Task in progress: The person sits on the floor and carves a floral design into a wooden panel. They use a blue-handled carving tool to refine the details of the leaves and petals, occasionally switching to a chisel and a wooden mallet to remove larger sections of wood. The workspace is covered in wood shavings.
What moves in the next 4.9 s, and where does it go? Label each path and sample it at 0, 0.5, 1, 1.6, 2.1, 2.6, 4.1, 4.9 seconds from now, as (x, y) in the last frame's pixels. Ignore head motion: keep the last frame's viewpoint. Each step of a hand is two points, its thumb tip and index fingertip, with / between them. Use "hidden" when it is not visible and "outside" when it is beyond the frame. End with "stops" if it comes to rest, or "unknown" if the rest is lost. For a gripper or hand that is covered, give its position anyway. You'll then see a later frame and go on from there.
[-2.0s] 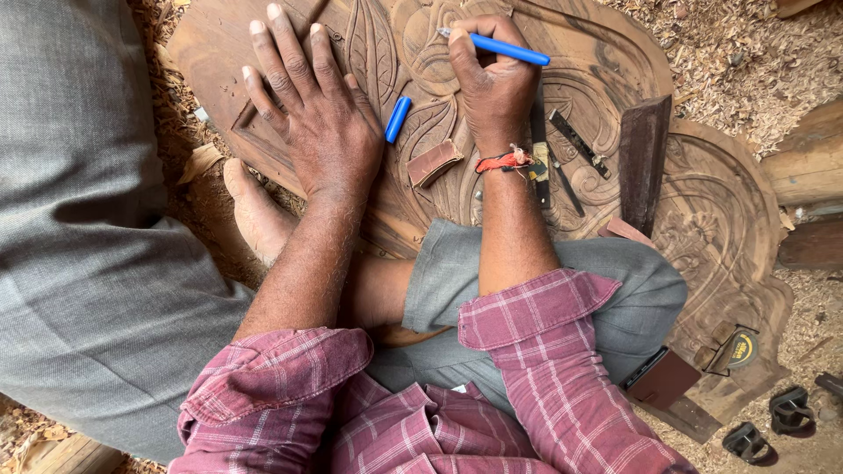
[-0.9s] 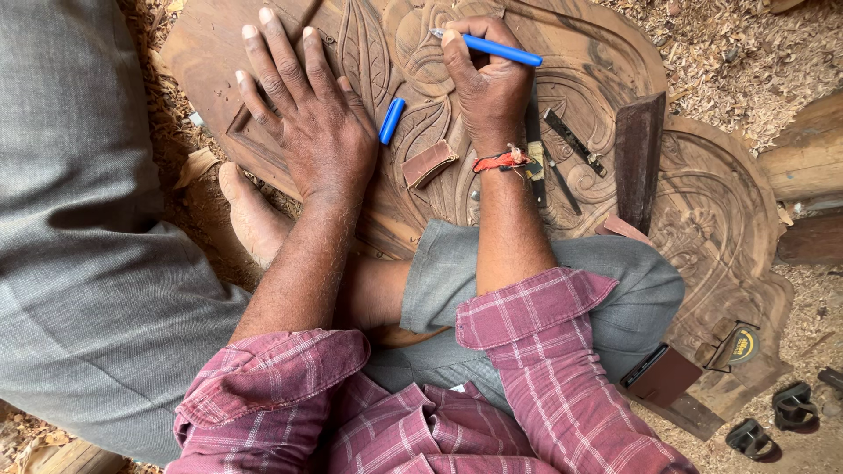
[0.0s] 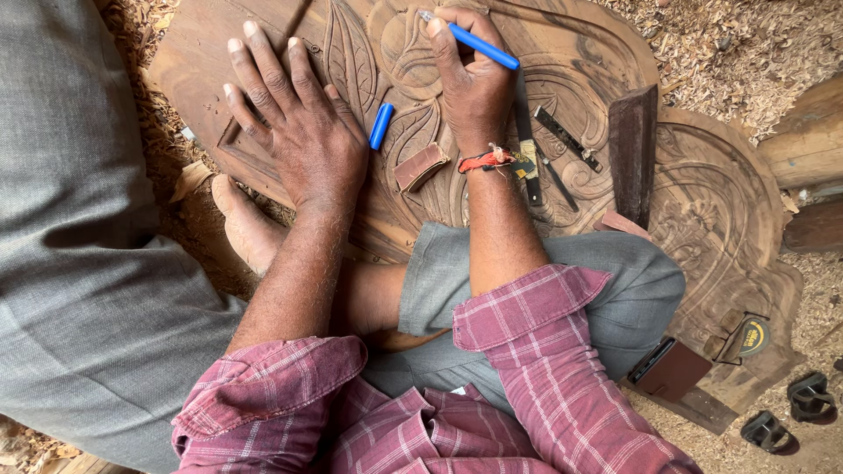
blue pen-like carving tool: (473, 42) (468, 39) (464, 38) (462, 41) (461, 39) (463, 40) (458, 54) (465, 43)
right hand: (434, 28)/(438, 17) (428, 26)/(430, 24) (423, 26)/(426, 20) (420, 28)/(421, 23) (420, 28)/(421, 24) (420, 29)/(422, 30) (415, 52)/(420, 52) (421, 34)/(427, 29)

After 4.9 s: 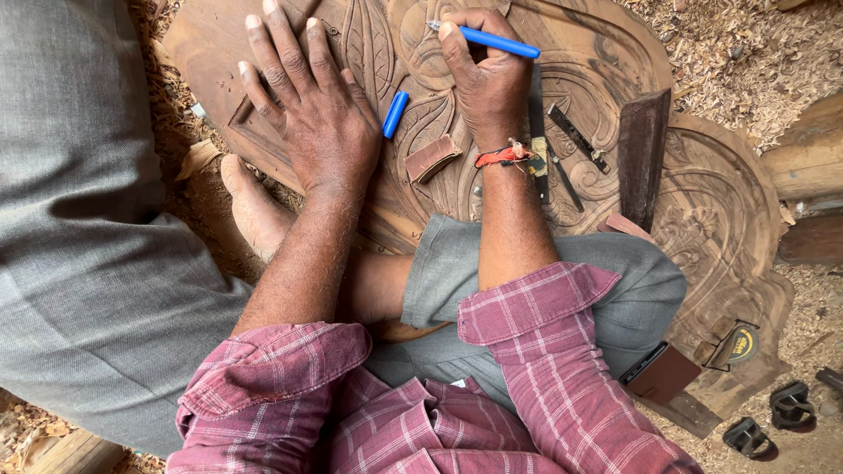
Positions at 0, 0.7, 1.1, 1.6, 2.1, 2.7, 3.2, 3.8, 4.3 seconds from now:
blue pen-like carving tool: (486, 39) (548, 33) (636, 180) (568, 181) (553, 197) (583, 173) (701, 291) outside hidden
left hand: (348, 72)/(307, 22) (348, 70)/(304, 8) (340, 86)/(294, 27) (380, 141)/(359, 77) (398, 193)/(376, 115) (474, 333)/(475, 289) outside outside (484, 441)/(482, 417)
right hand: (442, 29)/(448, 24) (523, 8)/(512, 5) (646, 136)/(631, 121) (544, 168)/(549, 162) (555, 178)/(561, 157) (592, 153)/(596, 152) (737, 276)/(724, 261) outside unknown

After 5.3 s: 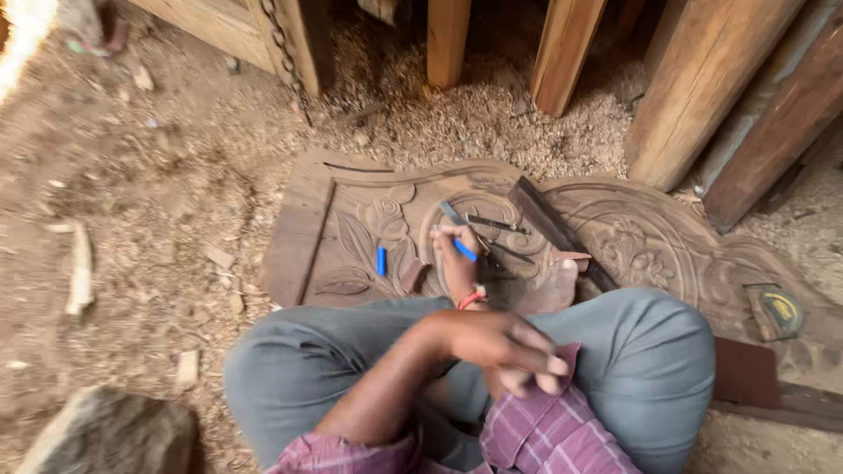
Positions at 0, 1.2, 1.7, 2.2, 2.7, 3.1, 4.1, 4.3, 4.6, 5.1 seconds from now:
blue pen-like carving tool: (460, 246) (438, 199) (434, 193) (433, 193) (434, 194) (442, 192) (424, 197) stops
left hand: (563, 367)/(555, 389) (529, 337)/(550, 354) (527, 280)/(544, 290) (533, 270)/(546, 285) (529, 273)/(546, 286) (529, 273)/(545, 286) (533, 274)/(550, 284) (538, 277)/(552, 286) stops
right hand: (442, 228)/(444, 228) (417, 197)/(421, 193) (412, 193)/(418, 189) (411, 197)/(416, 190) (412, 195)/(417, 189) (423, 191)/(428, 184) (406, 201)/(406, 192) stops

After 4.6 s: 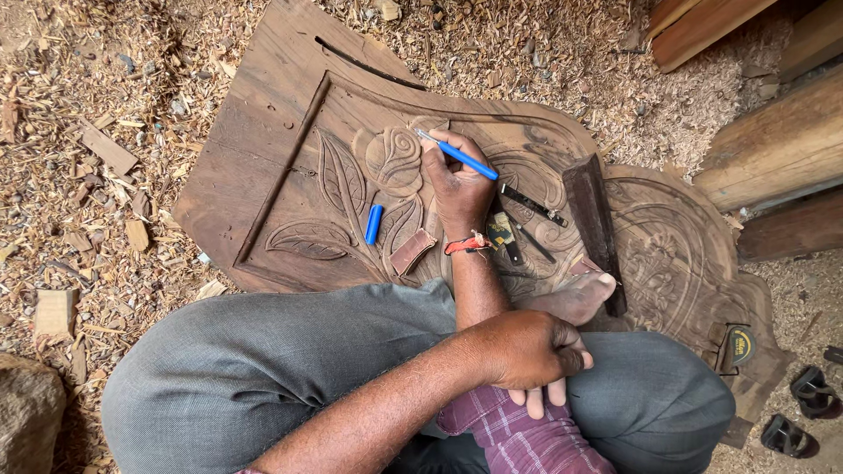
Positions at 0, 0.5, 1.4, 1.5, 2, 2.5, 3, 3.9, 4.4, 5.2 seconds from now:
left hand: (583, 368)/(584, 371) (584, 371)/(584, 370) (580, 372)/(582, 372) (580, 372)/(582, 372) (581, 369)/(581, 374) (580, 370)/(580, 374) (580, 371)/(579, 376) (576, 373)/(576, 371) (575, 367)/(573, 371) (341, 103)/(302, 52)
right hand: (428, 149)/(433, 134) (427, 150)/(432, 136) (428, 153)/(433, 139) (430, 153)/(436, 137) (431, 151)/(437, 138) (431, 151)/(437, 137) (430, 153)/(435, 139) (433, 149)/(440, 133) (443, 150)/(453, 138) (437, 141)/(446, 132)

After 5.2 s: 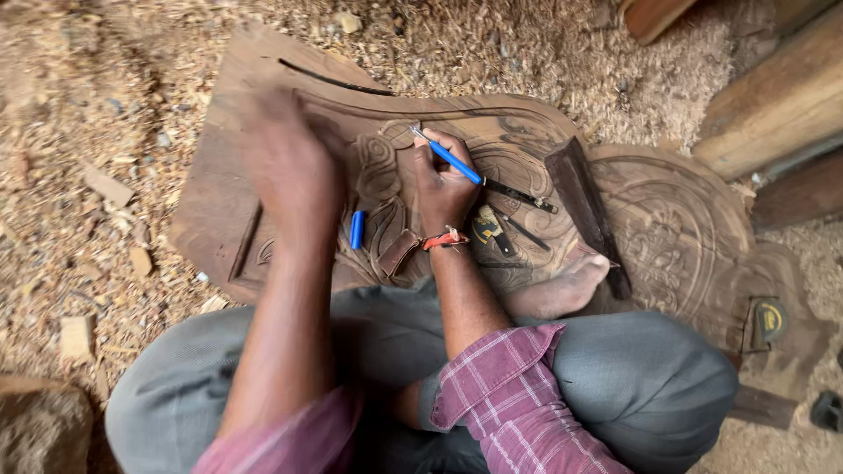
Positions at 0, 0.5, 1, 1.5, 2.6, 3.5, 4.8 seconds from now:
blue pen-like carving tool: (448, 157) (428, 157) (430, 159) (434, 157) (442, 157) (429, 156) outside
left hand: (318, 121)/(277, 80) (302, 109)/(213, 86) stops
right hand: (419, 146)/(426, 136) (405, 143)/(413, 134) (406, 143)/(413, 134) (413, 145)/(418, 133) (419, 143)/(426, 134) (403, 142)/(410, 132) outside

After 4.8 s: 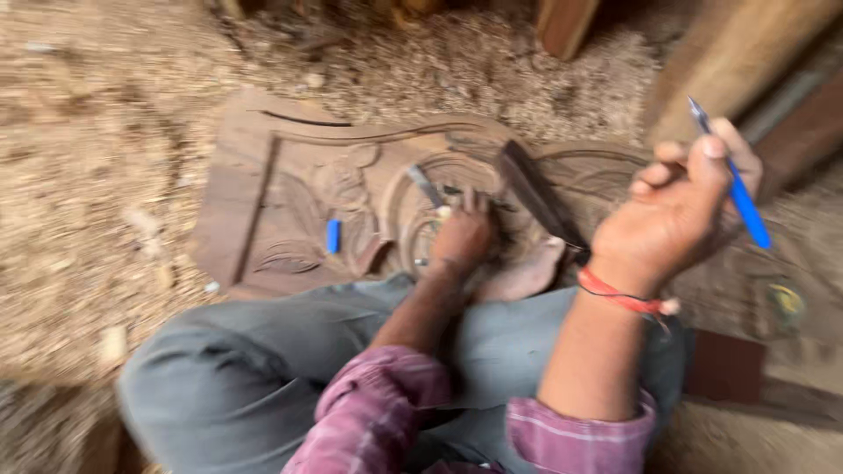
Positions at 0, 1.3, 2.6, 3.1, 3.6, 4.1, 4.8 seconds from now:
blue pen-like carving tool: (731, 175) (441, 166) (426, 157) (425, 155) (428, 156) (427, 156) (417, 168)
flat dark metal chisel: (477, 199) (302, 158) (312, 166) stops
left hand: (485, 225)/(479, 209) (321, 155)/(316, 148) (323, 161)/(324, 151) stops
right hand: (724, 145)/(729, 128) (417, 158)/(418, 152) (402, 152)/(406, 143) (401, 151)/(406, 143) (403, 152)/(408, 145) (403, 153)/(406, 147) (391, 165)/(395, 160)

